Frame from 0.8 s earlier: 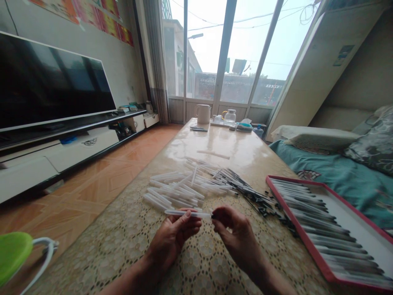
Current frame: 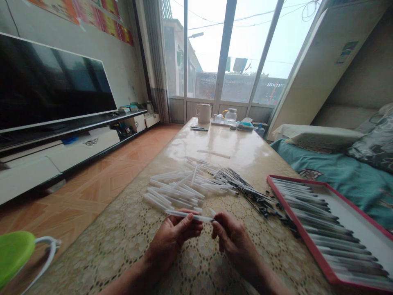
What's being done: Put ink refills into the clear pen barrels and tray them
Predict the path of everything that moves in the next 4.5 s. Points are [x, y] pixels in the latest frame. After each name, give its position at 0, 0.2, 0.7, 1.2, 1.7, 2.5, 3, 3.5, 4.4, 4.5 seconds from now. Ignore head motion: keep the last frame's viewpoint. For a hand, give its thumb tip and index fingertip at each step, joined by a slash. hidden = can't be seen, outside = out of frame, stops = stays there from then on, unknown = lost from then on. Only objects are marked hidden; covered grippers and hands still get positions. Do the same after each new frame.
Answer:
clear pen barrel: [190, 216] [190, 216] [190, 217] [191, 218] [191, 217] [210, 209] [209, 215] [204, 221] [207, 235] [208, 233]
left hand: [195, 215]/[198, 215] [195, 216]/[198, 216] [196, 217]/[199, 217] [196, 217]/[198, 217] [197, 218]/[199, 216] [182, 217]/[185, 218] [181, 221]/[184, 221] [188, 215]/[190, 215] [200, 230]/[199, 230] [201, 228]/[200, 226]
right hand: [213, 223]/[214, 232] [215, 222]/[215, 236] [214, 223]/[214, 231] [215, 223]/[215, 238] [214, 224]/[212, 234] [221, 220]/[218, 224] [222, 225]/[219, 224] [222, 232]/[218, 233] [212, 237]/[213, 255] [212, 237]/[213, 253]

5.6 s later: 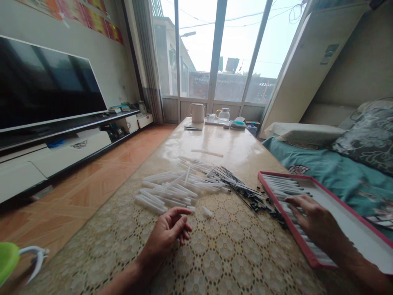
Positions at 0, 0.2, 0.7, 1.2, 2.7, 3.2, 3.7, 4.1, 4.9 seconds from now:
clear pen barrel: hidden hidden [213, 192] [184, 218] [187, 222] [175, 210] [181, 214] [183, 215] [184, 217]
black pen end plug: hidden hidden hidden hidden hidden [251, 201] [214, 214] [208, 217] [208, 220]
left hand: [191, 216]/[191, 214] [191, 218]/[191, 216] [191, 218]/[192, 220] [191, 220]/[196, 215] [189, 220]/[194, 219] [179, 212]/[181, 208] [188, 214]/[192, 212] [188, 216]/[192, 213] [189, 216]/[194, 215]
right hand: [287, 207]/[283, 204] [237, 201]/[232, 200] [225, 196]/[222, 196] [210, 222]/[208, 226] [214, 215]/[209, 219] [253, 204]/[251, 202] [216, 214]/[218, 216] [207, 222]/[208, 222] [210, 219]/[209, 224]

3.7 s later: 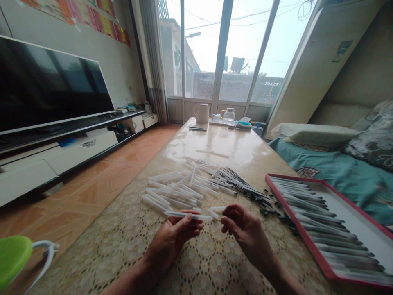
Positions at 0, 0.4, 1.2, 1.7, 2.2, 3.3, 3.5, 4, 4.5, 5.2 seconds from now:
clear pen barrel: [188, 216] [190, 217] [191, 218] [191, 221] [192, 220] [192, 219] [192, 220] [192, 221] [194, 225] [240, 199]
black pen end plug: [221, 216] [215, 220] [215, 222] [216, 226] [217, 226] [215, 224] [216, 226] [217, 227] [218, 233] hidden
left hand: [195, 216]/[198, 214] [195, 218]/[199, 215] [196, 218]/[200, 217] [198, 222]/[201, 220] [197, 221]/[201, 219] [197, 221]/[201, 219] [198, 221]/[201, 219] [200, 223]/[203, 220] [204, 230]/[207, 226] [197, 237]/[201, 232]
right hand: [223, 217]/[226, 219] [214, 225]/[215, 225] [217, 222]/[216, 226] [216, 224]/[216, 238] [217, 224]/[216, 238] [218, 224]/[216, 234] [218, 224]/[217, 236] [217, 225]/[217, 240] [211, 234]/[210, 232] [247, 208]/[243, 212]

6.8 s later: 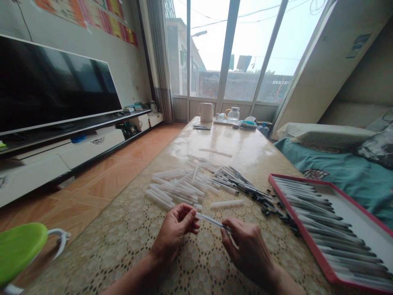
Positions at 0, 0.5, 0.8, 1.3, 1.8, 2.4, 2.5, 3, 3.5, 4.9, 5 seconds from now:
clear pen barrel: [212, 221] [211, 223] [213, 228] [241, 199] [338, 232] hidden hidden hidden hidden hidden hidden
clear pen barrel: [227, 203] [227, 203] [227, 203] [227, 203] [227, 203] [227, 203] [228, 202] [197, 213] [195, 210] [192, 210] [192, 209]
pile of ink refills: [239, 182] [239, 182] [239, 182] [239, 182] [239, 182] [239, 182] [239, 182] [239, 182] [237, 181] [238, 190] [238, 190]
left hand: [199, 211]/[196, 214] [203, 216]/[200, 219] [207, 221]/[204, 223] [203, 212]/[199, 201] [200, 208]/[197, 202] [192, 205]/[190, 202] [193, 206]/[192, 205] [203, 212]/[206, 209] [198, 208]/[202, 210] [196, 206]/[199, 209] [196, 206]/[199, 209]
right hand: [224, 231]/[222, 235] [220, 228]/[223, 236] [219, 231]/[222, 244] [253, 210]/[247, 212] [339, 236]/[335, 234] [249, 205]/[241, 202] [244, 203]/[238, 201] [223, 212]/[221, 215] [234, 184]/[236, 176] [254, 251]/[244, 252] [256, 233]/[244, 234]

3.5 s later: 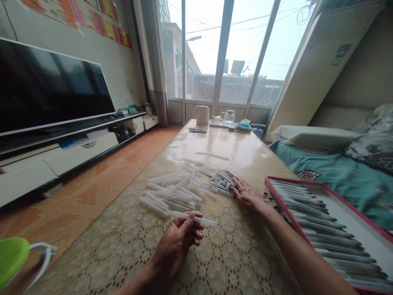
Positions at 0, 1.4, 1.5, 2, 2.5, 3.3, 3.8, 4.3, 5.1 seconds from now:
ink refill: hidden hidden hidden [233, 208] [229, 203] [212, 211] hidden hidden hidden
black pen end plug: hidden hidden hidden hidden hidden hidden [235, 209] [218, 220] [217, 222]
pile of ink refills: [235, 185] [238, 197] stops
left hand: [196, 216]/[200, 218] [194, 214]/[197, 216] [194, 214]/[197, 216] [195, 214]/[197, 216] [189, 213]/[193, 214] [186, 213]/[192, 213] [189, 213]/[193, 214] [193, 215]/[195, 216] [198, 216]/[199, 217]
right hand: [232, 188]/[234, 180] [254, 259]/[244, 260] [255, 239]/[243, 241] [242, 215]/[230, 206] [237, 209]/[232, 208] [229, 215]/[227, 212] [235, 213]/[235, 215] [217, 224]/[219, 224] [218, 222]/[219, 229]

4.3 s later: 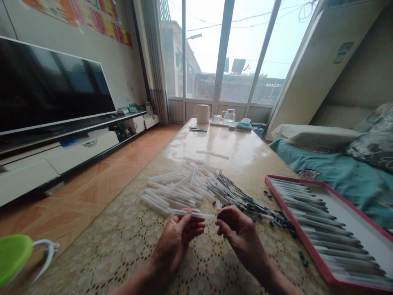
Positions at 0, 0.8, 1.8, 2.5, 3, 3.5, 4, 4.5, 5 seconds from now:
clear pen barrel: [193, 215] [194, 216] [196, 216] [197, 217] [196, 217] [198, 223] [221, 206] [218, 212] [210, 220]
black pen end plug: [218, 217] [217, 219] [219, 221] [220, 222] [218, 222] [216, 230] hidden hidden hidden
left hand: [194, 212]/[196, 214] [198, 213]/[199, 215] [199, 213]/[201, 215] [198, 213]/[201, 215] [198, 213]/[201, 216] [208, 224]/[210, 227] [194, 219]/[204, 208] [197, 212]/[196, 208] [194, 209]/[192, 209]
right hand: [217, 221]/[219, 221] [218, 219]/[219, 226] [219, 222]/[219, 228] [220, 223]/[219, 230] [220, 223]/[217, 228] [215, 232]/[213, 231] [230, 216]/[227, 220] [228, 225]/[225, 224] [226, 234]/[224, 237]

